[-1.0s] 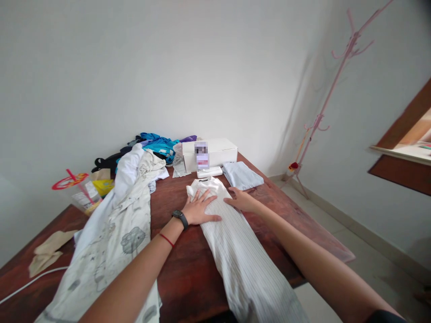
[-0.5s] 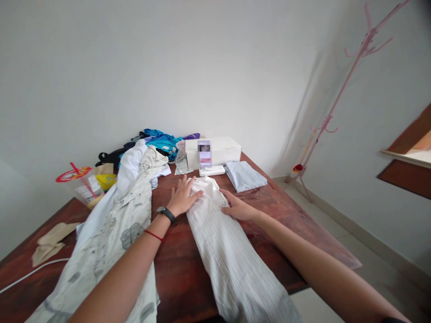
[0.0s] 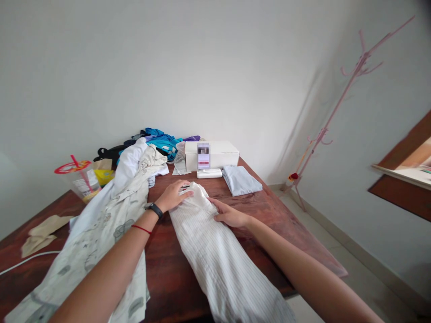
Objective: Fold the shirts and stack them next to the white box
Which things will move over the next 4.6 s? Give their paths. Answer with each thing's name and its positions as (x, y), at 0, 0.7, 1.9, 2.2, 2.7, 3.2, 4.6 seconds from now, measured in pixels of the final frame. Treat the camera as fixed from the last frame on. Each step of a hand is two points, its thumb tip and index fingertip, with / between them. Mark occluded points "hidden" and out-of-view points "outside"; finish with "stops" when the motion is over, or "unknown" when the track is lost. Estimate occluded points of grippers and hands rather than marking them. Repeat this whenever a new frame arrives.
white ribbed shirt: (212, 247) (212, 243) (211, 239) (207, 232) (209, 232) (203, 237) (202, 232)
left hand: (193, 192)/(192, 185) (207, 196)/(200, 202) (205, 228)/(208, 205) (204, 244)/(212, 209) (209, 269)/(230, 258) unknown
right hand: (216, 222)/(203, 200) (211, 221)/(205, 200) (230, 227)/(227, 232) (224, 215)/(221, 220) (223, 213)/(215, 216) (249, 205)/(217, 205) (223, 223)/(212, 219)

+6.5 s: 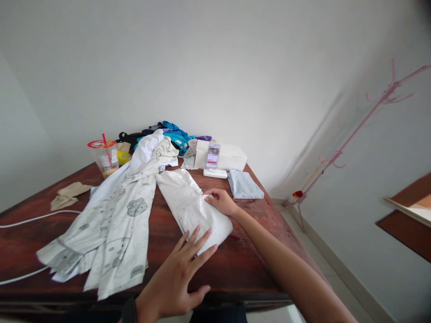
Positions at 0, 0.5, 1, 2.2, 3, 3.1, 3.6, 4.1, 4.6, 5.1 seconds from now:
white ribbed shirt: (194, 212) (193, 215) (192, 211) (204, 227) (199, 213) (199, 213) (196, 212) (198, 219) stops
left hand: (199, 283)/(218, 248) (202, 272)/(197, 225) (198, 271)/(200, 222) (195, 256)/(197, 245) (201, 233)/(191, 205) (198, 229)/(197, 210) (194, 225)/(196, 221) (205, 209)/(204, 193) (197, 214)/(192, 197) (192, 192)/(191, 193)
right hand: (205, 200)/(203, 197) (209, 214)/(205, 197) (223, 238)/(210, 218) (230, 226)/(233, 238) (210, 191)/(208, 197) (209, 192)/(207, 198) (207, 195)/(210, 197) (199, 204)/(195, 192) (194, 208)/(194, 195) (194, 208)/(194, 196)

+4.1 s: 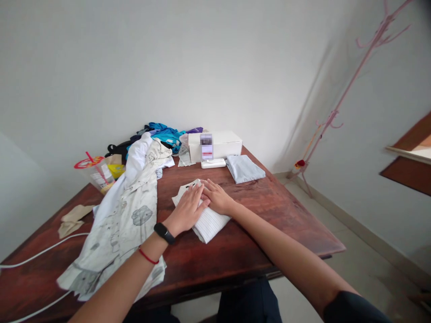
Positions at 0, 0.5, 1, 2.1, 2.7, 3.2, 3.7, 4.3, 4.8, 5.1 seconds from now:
white ribbed shirt: (204, 214) (204, 214) (203, 212) (203, 210) (204, 211) (212, 205) (243, 159) (246, 168) (241, 168) (246, 167)
left hand: (208, 202)/(204, 187) (202, 209)/(195, 193) (193, 189)/(192, 190) (188, 191)/(190, 186) (187, 192)/(192, 179) (189, 186)/(193, 183) (190, 186)/(193, 187) (190, 185)/(194, 189) (188, 188)/(192, 189) (187, 188)/(189, 189)
right hand: (202, 198)/(196, 188) (198, 204)/(196, 191) (198, 204)/(196, 191) (200, 201)/(199, 186) (209, 188)/(204, 192) (215, 185)/(215, 184) (247, 145)/(246, 145) (245, 158)/(249, 157) (236, 167)/(240, 161) (215, 188)/(213, 181)

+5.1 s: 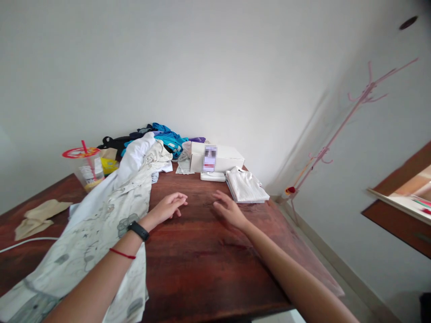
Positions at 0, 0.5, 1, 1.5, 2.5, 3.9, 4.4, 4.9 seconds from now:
cream cartoon-print collared shirt: (114, 229) (114, 229) (114, 229) (114, 229) (114, 229) (120, 224) (151, 230) (213, 260)
left hand: (187, 199)/(187, 200) (186, 200)/(186, 203) (187, 202)/(187, 205) (187, 203)/(187, 205) (187, 203)/(186, 206) (136, 191)/(127, 187) (181, 179)/(174, 182) (270, 269)/(258, 258)
right hand: (215, 203)/(214, 196) (212, 211)/(207, 215) (209, 216)/(205, 220) (209, 217)/(204, 222) (217, 209)/(210, 230) (217, 212)/(213, 231) (217, 204)/(211, 212) (223, 197)/(211, 208)

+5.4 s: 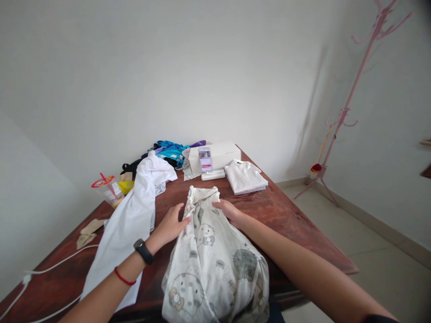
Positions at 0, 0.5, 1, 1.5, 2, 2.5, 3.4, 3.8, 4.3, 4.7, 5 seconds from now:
cream cartoon-print collared shirt: (212, 256) (212, 256) (214, 265) (210, 268) (208, 278) (206, 273) (193, 266) (199, 259) (198, 269) (200, 270) (196, 275)
left hand: (191, 217)/(187, 205) (180, 219)/(183, 210) (170, 220)/(173, 215) (183, 220)/(186, 219) (185, 222)/(186, 218) (188, 225)/(182, 234) (146, 221)/(139, 235) unknown
right hand: (210, 205)/(205, 204) (217, 206)/(213, 202) (222, 199)/(222, 195) (203, 245)/(202, 243) (204, 251)/(202, 242) (203, 248)/(210, 244) (221, 220)/(228, 220) (257, 183)/(271, 187) (254, 205)/(258, 202) (215, 200)/(222, 207) (213, 204)/(216, 212)

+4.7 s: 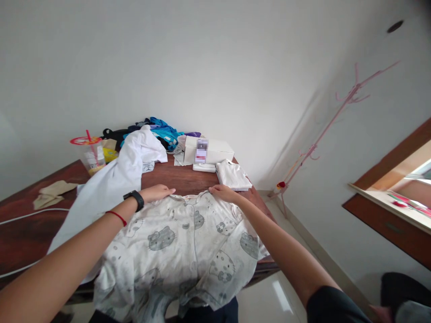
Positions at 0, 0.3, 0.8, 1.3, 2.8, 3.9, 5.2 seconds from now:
cream cartoon-print collared shirt: (183, 247) (184, 248) (184, 248) (184, 250) (185, 240) (190, 234) (191, 247)
right hand: (208, 189)/(211, 196) (209, 191)/(207, 199) (215, 198)/(210, 185) (215, 201)/(209, 185) (211, 183)/(212, 182) (208, 210)/(204, 203) (271, 198)/(270, 200)

